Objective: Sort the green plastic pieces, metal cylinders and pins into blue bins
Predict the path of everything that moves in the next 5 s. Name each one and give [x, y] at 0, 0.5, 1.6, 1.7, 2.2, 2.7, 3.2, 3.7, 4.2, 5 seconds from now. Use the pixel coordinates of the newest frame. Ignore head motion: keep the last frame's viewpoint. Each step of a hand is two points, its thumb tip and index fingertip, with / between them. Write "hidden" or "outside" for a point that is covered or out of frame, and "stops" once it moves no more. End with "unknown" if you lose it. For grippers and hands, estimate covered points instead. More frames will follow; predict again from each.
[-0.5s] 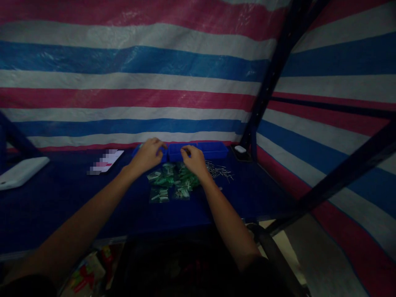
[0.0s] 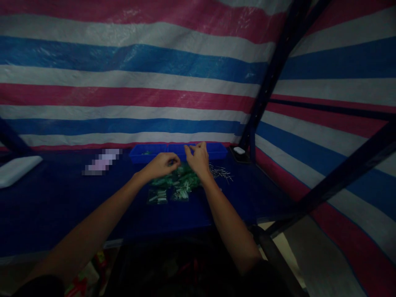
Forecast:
small clear bag of green pieces: [173, 163] [164, 156] [167, 153] [163, 151] [174, 152] [162, 157] [140, 154] stops
small clear bag of green pieces: hidden hidden hidden hidden hidden hidden [163, 164] [167, 162] [174, 150] [172, 151]
left hand: [177, 165]/[178, 166] [157, 152]/[157, 154] [165, 150]/[167, 156] [162, 149]/[163, 152] [171, 157]/[174, 154] [159, 152]/[160, 157] [162, 163]/[165, 163] [167, 161]/[168, 161] [171, 156]/[174, 155] [169, 154]/[172, 153]
right hand: [188, 146]/[187, 151] [189, 148]/[190, 159] [178, 159]/[167, 154] [177, 157]/[170, 155] [180, 147]/[179, 157] [169, 159]/[165, 154] [172, 155]/[169, 154] [172, 155]/[169, 157] [180, 146]/[177, 154] [176, 148]/[174, 156]

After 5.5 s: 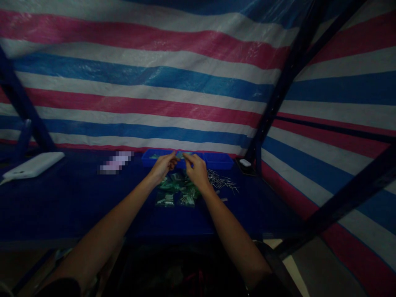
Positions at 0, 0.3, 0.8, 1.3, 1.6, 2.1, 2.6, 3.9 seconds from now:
small clear bag of green pieces: [179, 155] [173, 147] [154, 157] [154, 157] [154, 157] [154, 157] [154, 157] hidden
small clear bag of green pieces: hidden [177, 177] [177, 175] [185, 173] [186, 169] [178, 169] [179, 176] [177, 154]
left hand: [176, 153]/[178, 161] [168, 150]/[169, 154] [178, 162]/[180, 165] [185, 171]/[186, 173] [186, 167]/[187, 171] [177, 162]/[178, 160] [183, 183]/[186, 176] [177, 157]/[176, 157]
right hand: [187, 160]/[181, 154] [188, 159]/[186, 150] [186, 175]/[191, 172] [185, 176]/[187, 173] [189, 170]/[188, 169] [184, 165]/[185, 164] [190, 162]/[189, 163] [183, 159]/[177, 162]

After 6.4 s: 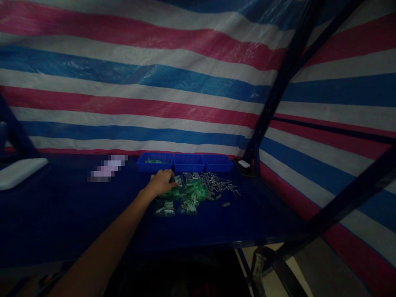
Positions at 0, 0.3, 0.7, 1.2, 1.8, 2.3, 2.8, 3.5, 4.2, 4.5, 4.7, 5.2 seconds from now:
small clear bag of green pieces: [176, 180] [176, 167] [183, 159] [178, 168] [192, 160] [159, 152] hidden hidden hidden hidden hidden hidden
small clear bag of green pieces: hidden hidden hidden [165, 187] [162, 184] [161, 182] [164, 167] [173, 163] [154, 159] stops
clear bag of bright green pieces: [170, 196] [170, 196] [170, 196] [170, 196] [170, 196] [170, 196] [170, 196] [170, 196] [170, 196] [170, 196] [169, 191] [169, 169]
left hand: [177, 182]/[174, 177] [175, 166]/[175, 165] [180, 167]/[182, 167] [177, 161]/[176, 163] [184, 173]/[180, 173] [165, 185]/[163, 179] [168, 166]/[168, 164] [171, 158]/[174, 165] [168, 165]/[169, 172] [171, 200]/[170, 189] [169, 197]/[171, 183] [163, 168]/[164, 170]

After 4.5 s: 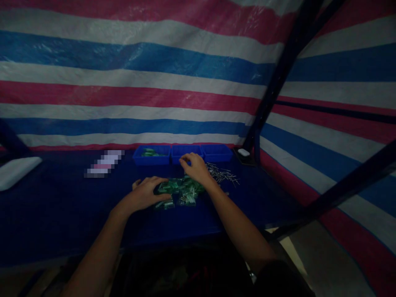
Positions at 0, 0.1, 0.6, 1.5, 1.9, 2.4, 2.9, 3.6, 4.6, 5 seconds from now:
clear bag of bright green pieces: [168, 187] [166, 186] [164, 165] [171, 165] [159, 183] [178, 145] [147, 153] stops
clear bag of pale green pieces: [165, 203] [165, 203] [165, 203] [165, 203] [165, 203] [165, 203] [149, 199] [172, 177] [175, 160] [167, 156]
left hand: [169, 194]/[168, 183] [166, 191]/[168, 177] [157, 164]/[159, 165] unknown
right hand: [180, 161]/[179, 162] [175, 165]/[174, 164] [167, 158]/[164, 165] [180, 170]/[173, 170] [169, 178]/[165, 184] [178, 151]/[174, 151] [200, 177]/[202, 168] [206, 173]/[210, 168] [177, 159]/[176, 158] [172, 166]/[167, 161]

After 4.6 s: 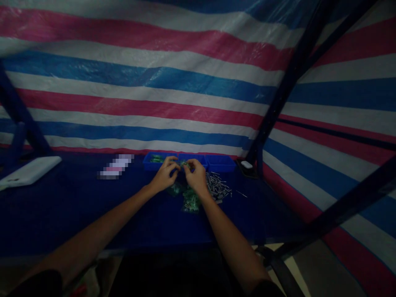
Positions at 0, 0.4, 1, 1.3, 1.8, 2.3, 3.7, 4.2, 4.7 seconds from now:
clear bag of pale green pieces: [182, 167] [176, 163] [177, 163] [176, 166] [162, 159] [162, 159] hidden hidden hidden
clear bag of green pieces: [175, 189] [175, 189] [175, 189] [175, 189] [175, 189] [174, 179] [179, 165] [170, 164] [174, 164]
left hand: [177, 172]/[180, 171] [171, 164]/[172, 168] [175, 169]/[179, 171] [173, 164]/[172, 169] [163, 160]/[165, 163] [171, 165]/[172, 174] [174, 165]/[178, 169] [166, 156]/[171, 169] [175, 167]/[176, 166]
right hand: [185, 166]/[183, 165] [179, 172]/[175, 168] [183, 166]/[178, 164] [183, 169]/[177, 164] [172, 178]/[173, 174] [178, 179]/[177, 180] [184, 168]/[178, 163] [180, 170]/[173, 165] [180, 163]/[178, 173]

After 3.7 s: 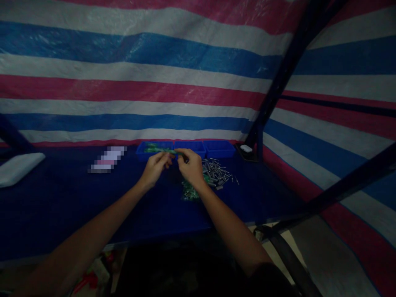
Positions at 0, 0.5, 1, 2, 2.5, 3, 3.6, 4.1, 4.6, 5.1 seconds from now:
clear bag of green pieces: [173, 153] [163, 152] [166, 153] [162, 150] [156, 149] stops
clear bag of green pieces: hidden hidden hidden hidden hidden [186, 168] [176, 160] [181, 162] [178, 162] [184, 155]
left hand: [168, 153]/[173, 157] [158, 144]/[165, 158] [169, 156]/[170, 155] [158, 144]/[157, 148] [164, 153]/[161, 150] [188, 175]/[187, 170] [172, 156]/[173, 155] [174, 155]/[174, 153] [176, 154]/[177, 159] [179, 164]/[185, 162]
right hand: [179, 156]/[172, 151] [175, 159]/[167, 154] [174, 152]/[173, 162] [179, 155]/[178, 146] [181, 154]/[180, 151] [188, 150]/[185, 151] [181, 150]/[182, 158] [182, 152]/[182, 154] [180, 162]/[175, 161] [183, 153]/[181, 162]

